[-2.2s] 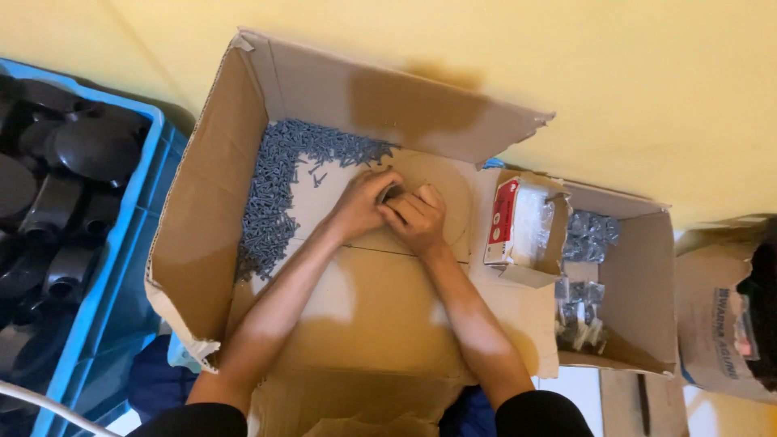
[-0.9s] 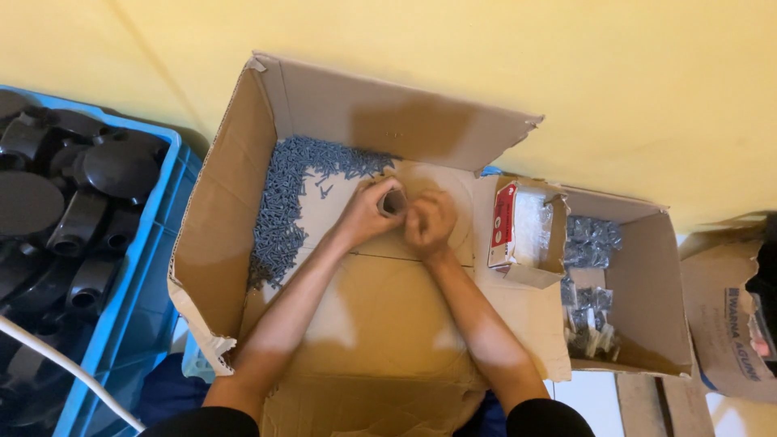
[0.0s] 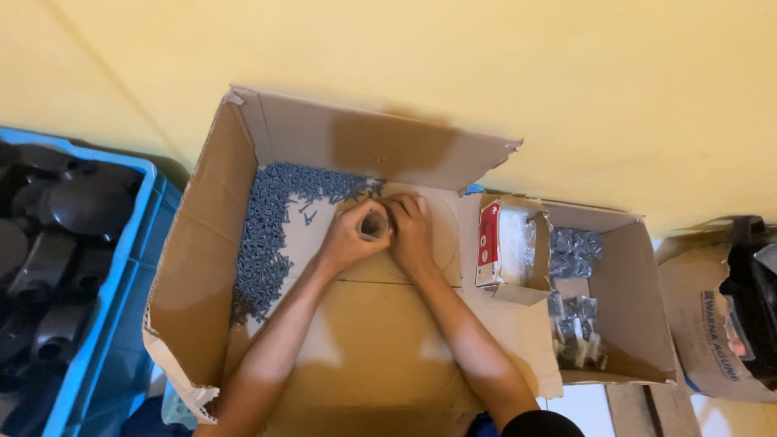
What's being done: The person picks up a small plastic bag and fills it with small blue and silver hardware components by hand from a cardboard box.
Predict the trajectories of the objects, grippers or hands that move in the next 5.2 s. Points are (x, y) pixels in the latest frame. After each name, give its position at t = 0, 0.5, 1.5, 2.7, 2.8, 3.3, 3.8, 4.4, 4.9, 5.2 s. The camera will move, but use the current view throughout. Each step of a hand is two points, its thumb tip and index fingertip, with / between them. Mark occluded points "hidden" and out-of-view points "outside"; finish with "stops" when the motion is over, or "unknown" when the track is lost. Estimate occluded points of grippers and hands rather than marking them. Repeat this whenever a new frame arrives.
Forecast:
small clear plastic bag: (373, 225) (374, 226) (376, 226) (383, 217) (383, 218) (388, 217) (385, 219) (383, 222) (381, 226) (384, 220)
left hand: (392, 233)/(387, 219) (394, 233)/(387, 221) (392, 231)/(388, 223) (376, 224)/(387, 202) (375, 218)/(385, 203) (374, 217)/(380, 210) (375, 222)/(379, 218) stops
right hand: (381, 218)/(379, 205) (399, 207)/(398, 203) (390, 235)/(383, 224) (396, 214)/(393, 211) (394, 215)/(392, 213) (410, 204)/(400, 190) (392, 213)/(376, 193) (383, 211)/(377, 190) (406, 199)/(408, 200) (412, 198)/(419, 191)

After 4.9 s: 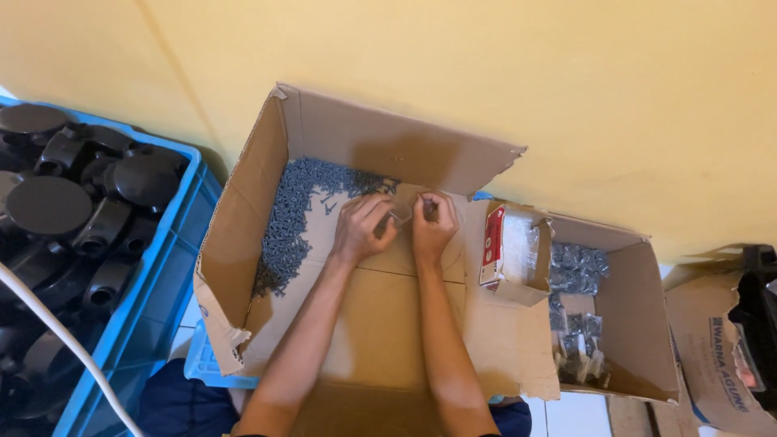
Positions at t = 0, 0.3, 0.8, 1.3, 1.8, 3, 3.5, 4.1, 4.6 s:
small clear plastic bag: (396, 216) (399, 212) (391, 210) (387, 208) (386, 210) (390, 207) (389, 203) (354, 176) (369, 189)
left hand: (393, 217)/(396, 209) (396, 215)/(398, 207) (387, 206)/(388, 197) (383, 201)/(386, 193) (383, 201)/(387, 195) (384, 200)/(387, 195) (383, 197)/(386, 193) (343, 175)/(348, 173) (357, 182)/(363, 180)
right hand: (420, 194)/(422, 195) (426, 195)/(433, 189) (422, 195)/(423, 186) (403, 199)/(404, 193) (401, 201)/(401, 196) (433, 199)/(448, 212) (453, 242)/(459, 230) (377, 208)/(388, 209) (382, 204)/(381, 199)

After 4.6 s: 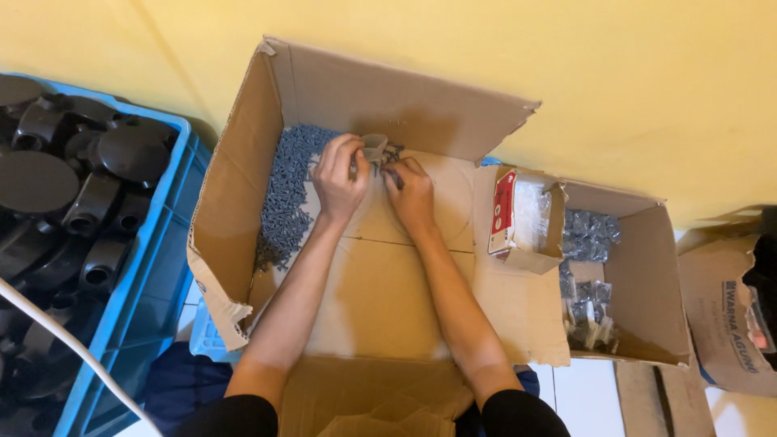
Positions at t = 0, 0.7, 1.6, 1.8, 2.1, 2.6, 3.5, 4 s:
small clear plastic bag: (369, 154) (395, 182) (392, 181) (400, 182) (399, 182) (397, 180) stops
large cardboard box flap: (370, 398) (370, 398) (370, 398) (370, 398) (370, 398) (370, 398) (370, 397) (376, 361)
left hand: (356, 146)/(362, 144) (393, 173)/(397, 170) (390, 175)/(395, 173) (391, 181)/(394, 172) (397, 189)/(400, 170) (403, 192)/(399, 164) (405, 191)/(394, 160) (405, 192)/(392, 160)
right hand: (384, 172)/(382, 167) (428, 159)/(430, 160) (422, 176)/(416, 165) (416, 179)/(424, 160) (402, 189)/(402, 174) (410, 218)/(415, 211) (468, 398)/(480, 366) (500, 369)/(484, 374)

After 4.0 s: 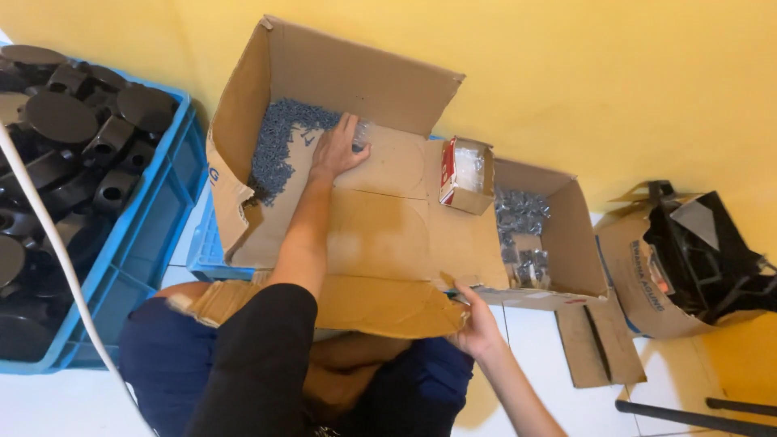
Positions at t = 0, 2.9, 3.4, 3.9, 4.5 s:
large cardboard box flap: (346, 306) hidden (356, 262) (344, 320) (344, 320)

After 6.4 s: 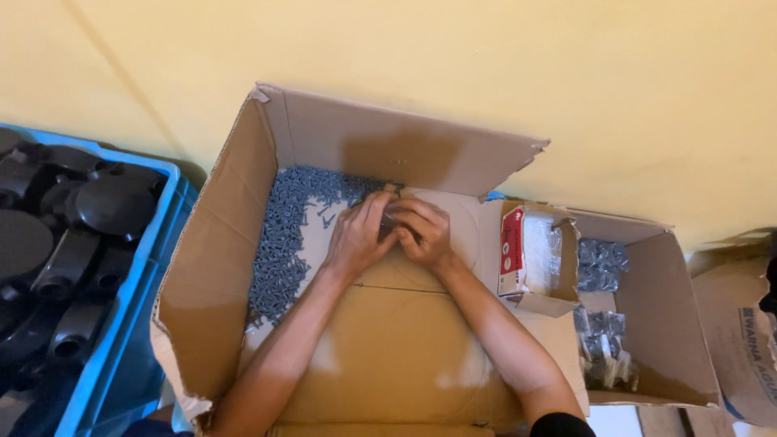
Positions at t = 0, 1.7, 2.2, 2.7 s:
right hand: (395, 230)/(387, 215) (445, 203)/(463, 268) unknown

